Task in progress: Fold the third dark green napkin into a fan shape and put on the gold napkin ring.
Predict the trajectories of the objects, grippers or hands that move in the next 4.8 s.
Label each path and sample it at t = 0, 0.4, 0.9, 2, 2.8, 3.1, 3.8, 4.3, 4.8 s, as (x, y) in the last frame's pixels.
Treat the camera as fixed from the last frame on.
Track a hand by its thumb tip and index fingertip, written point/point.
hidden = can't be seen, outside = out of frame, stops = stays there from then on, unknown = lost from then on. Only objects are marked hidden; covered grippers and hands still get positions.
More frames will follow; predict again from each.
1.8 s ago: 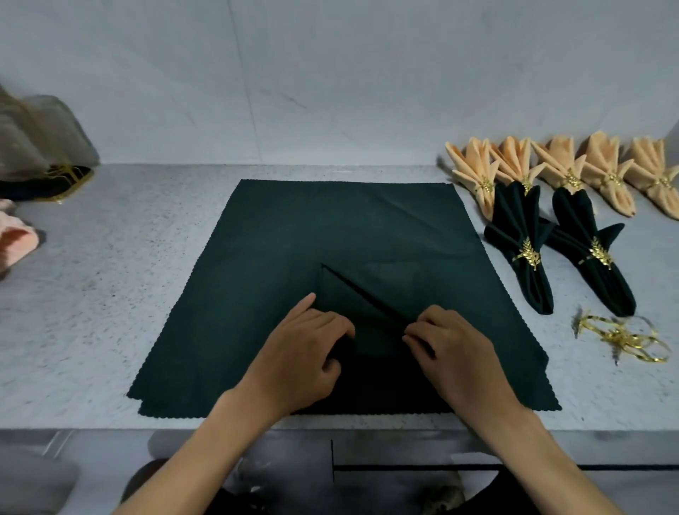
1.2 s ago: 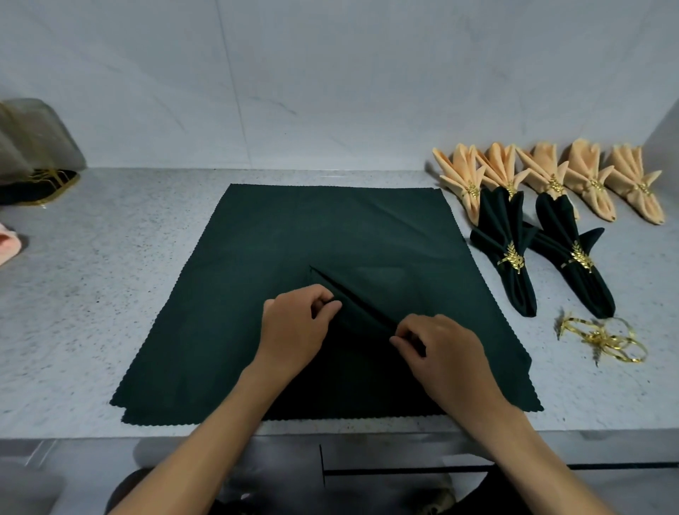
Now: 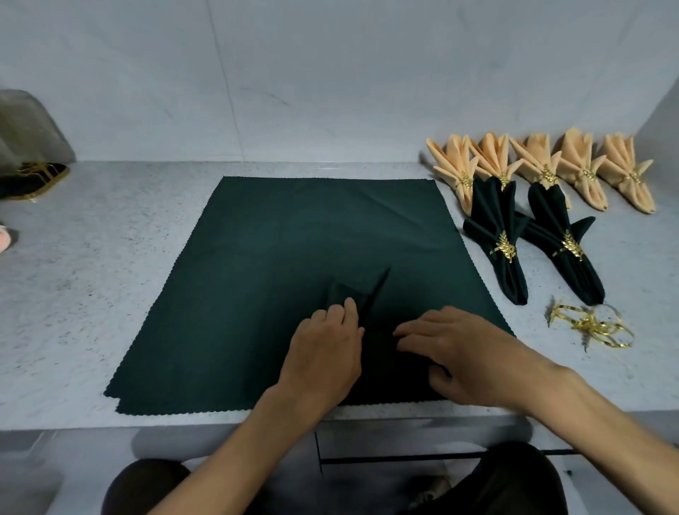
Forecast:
dark green napkin: (384, 334) (382, 337) (368, 329) (374, 335) (361, 337) (363, 333) (366, 317) (391, 334) (388, 332)
left hand: (355, 334)/(344, 306) (363, 327)/(356, 321) (351, 327)/(360, 333) (346, 320)/(355, 314) (326, 359)/(350, 318) (323, 333)/(345, 321) (356, 306)/(344, 299) (363, 320)/(367, 283) (363, 318)/(357, 277)
right hand: (427, 366)/(398, 357) (379, 305)/(379, 292) (383, 301)/(400, 313) (396, 338)/(399, 338) (381, 346)/(384, 337) (395, 355)/(386, 336) (384, 307)/(388, 281) (427, 318)/(432, 278) (406, 330)/(408, 310)

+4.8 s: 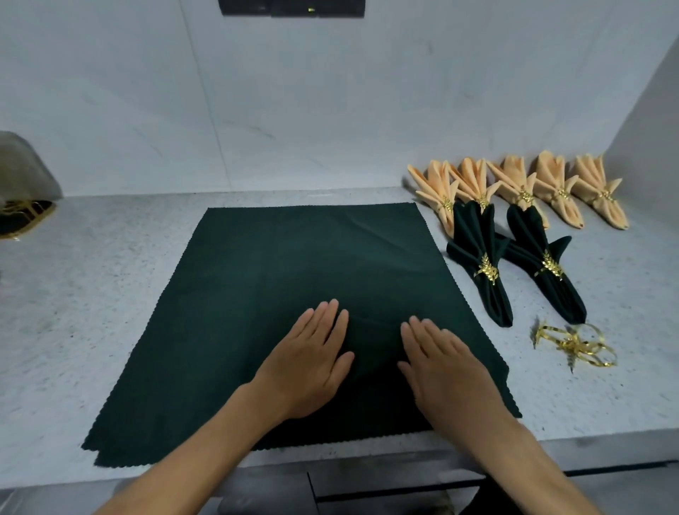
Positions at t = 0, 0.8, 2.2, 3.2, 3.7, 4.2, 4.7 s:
dark green napkin: (377, 359) (372, 353) (379, 323) (371, 311) (364, 319) (354, 313) (358, 325)
gold leaf napkin ring: (573, 345) (573, 345) (573, 345) (461, 313) (425, 317) (416, 307) (393, 323)
left hand: (351, 347)/(344, 304) (336, 372)/(335, 366) (345, 326)/(348, 318) (327, 319)/(353, 308) (325, 321)/(348, 315) (316, 326)/(339, 314) (335, 324)/(355, 316)
right hand: (394, 357)/(396, 335) (408, 344)/(386, 333) (465, 333)/(466, 319) (445, 309)/(430, 315) (422, 333)/(428, 337) (415, 339)/(405, 305) (384, 345)/(382, 312)

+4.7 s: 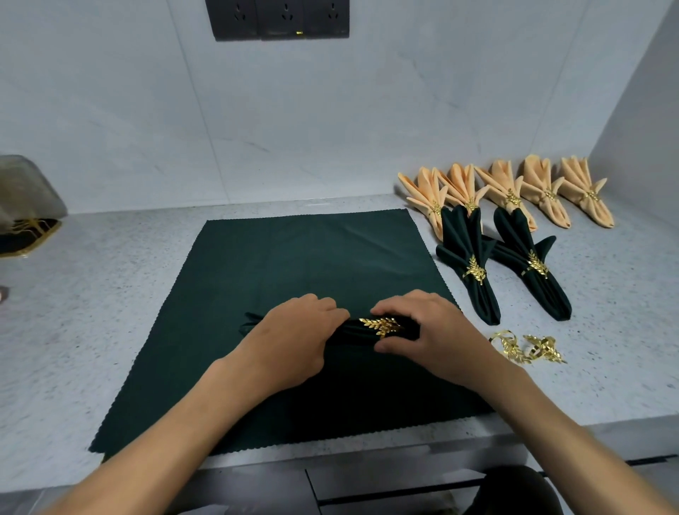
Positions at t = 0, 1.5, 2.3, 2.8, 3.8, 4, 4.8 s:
dark green napkin: (348, 329) (342, 346) (362, 322) (362, 312) (359, 337) (361, 339) (363, 341)
gold leaf napkin ring: (381, 326) (351, 349) (363, 334) (364, 320) (359, 348) (361, 350) (364, 353)
left hand: (327, 329)/(346, 321) (344, 360)/(339, 333) (345, 337)/(342, 299) (357, 361)/(351, 277) (316, 337)/(319, 334) (324, 348)/(322, 349) (324, 292)/(346, 253)
right hand: (373, 348)/(370, 316) (364, 360)/(368, 357) (380, 328)/(375, 311) (383, 326)/(365, 275) (411, 344)/(405, 340) (405, 342)/(406, 352) (386, 285)/(366, 248)

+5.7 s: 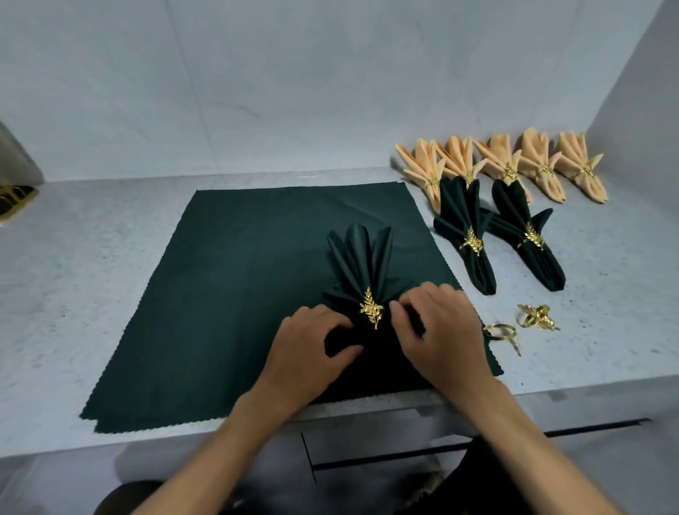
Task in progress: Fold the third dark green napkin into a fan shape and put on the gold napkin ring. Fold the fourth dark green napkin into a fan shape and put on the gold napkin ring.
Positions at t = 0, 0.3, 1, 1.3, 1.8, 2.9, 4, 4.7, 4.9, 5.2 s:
dark green napkin: (367, 295) (370, 286) (623, 198) (577, 214) (561, 215) stops
gold leaf napkin ring: (370, 308) (374, 301) (626, 214) (580, 225) hidden (574, 226) stops
dark green napkin: (299, 285) (299, 285) (299, 285) (299, 285) (299, 285) (302, 272) (314, 298) (286, 299) (295, 315) (303, 322)
left hand: (363, 346)/(353, 327) (362, 342)/(364, 317) (423, 303)/(422, 297) (424, 304)/(423, 295) (406, 296)/(409, 291) (266, 342)/(273, 323) (227, 280)/(224, 250) (195, 351)/(244, 318) (246, 402)/(280, 367) (229, 342)/(234, 294)
right hand: (387, 304)/(402, 314) (362, 296)/(392, 314) (606, 217)/(617, 241) (565, 228)/(579, 243) (516, 234)/(523, 224) (388, 318)/(371, 294) (417, 263)/(403, 235) (371, 325)/(352, 314) (403, 362)/(372, 347) (381, 291)/(351, 272)

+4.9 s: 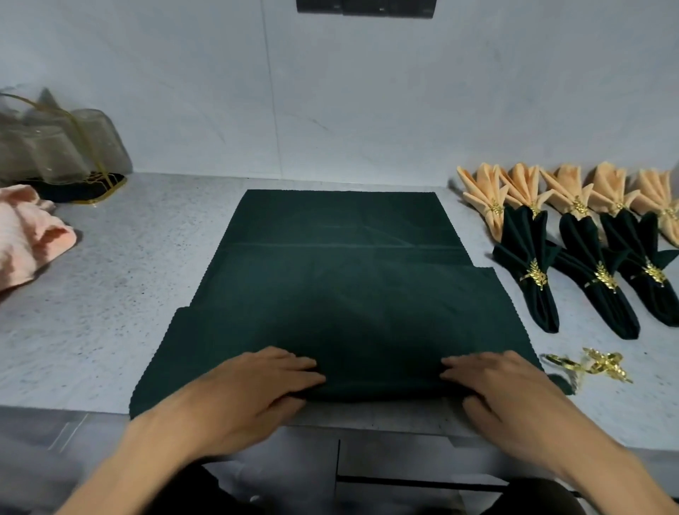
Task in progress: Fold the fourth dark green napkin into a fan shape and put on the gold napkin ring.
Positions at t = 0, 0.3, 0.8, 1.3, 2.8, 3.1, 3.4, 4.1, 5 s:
dark green napkin: (345, 324) (347, 331) (354, 336) (357, 329) (348, 321) (355, 320) (359, 325) (367, 329) (380, 326)
left hand: (309, 401)/(336, 373) (287, 340)/(293, 295) (252, 295)/(248, 293) (250, 266)/(259, 261) (284, 355)/(267, 313) (310, 364)/(303, 315) (282, 356)/(275, 318) (239, 272)/(236, 261) (215, 382)/(219, 358)
right hand: (462, 389)/(426, 368) (438, 312)/(407, 290) (452, 279)/(450, 273) (469, 267)/(462, 260) (491, 361)/(514, 341) (419, 347)/(425, 329) (360, 364)/(368, 318) (360, 365)/(374, 337) (343, 335)/(337, 331)

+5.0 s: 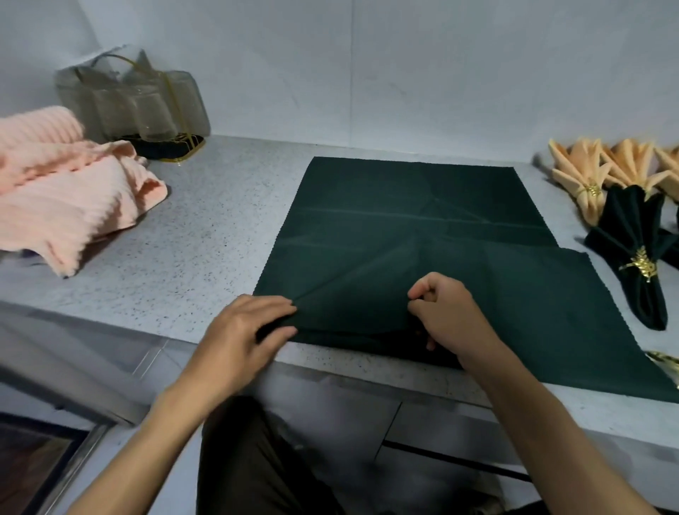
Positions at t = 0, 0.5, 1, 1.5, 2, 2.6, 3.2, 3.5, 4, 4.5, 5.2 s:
dark green napkin: (446, 303) (448, 306) (447, 304) (449, 305) (445, 301) (454, 306) (440, 311) (439, 311) (440, 312) (438, 307) (419, 304)
left hand: (296, 330)/(296, 310) (260, 333)/(262, 324) (250, 334)/(256, 336) (382, 311)/(376, 273) (407, 328)/(385, 272) (412, 329)/(396, 275) (412, 338)/(410, 333) (415, 341)/(411, 334) (430, 358)/(419, 330) (437, 364)/(439, 323) (428, 351)/(421, 331)
right hand: (417, 303)/(412, 298) (418, 316)/(414, 317) (413, 326)/(415, 329) (391, 302)/(392, 302) (455, 243)/(455, 220) (561, 259)/(564, 247) (450, 329)/(454, 326) (460, 340)/(463, 334) (494, 302)/(496, 304) (480, 360)/(451, 326) (555, 353)/(517, 296)

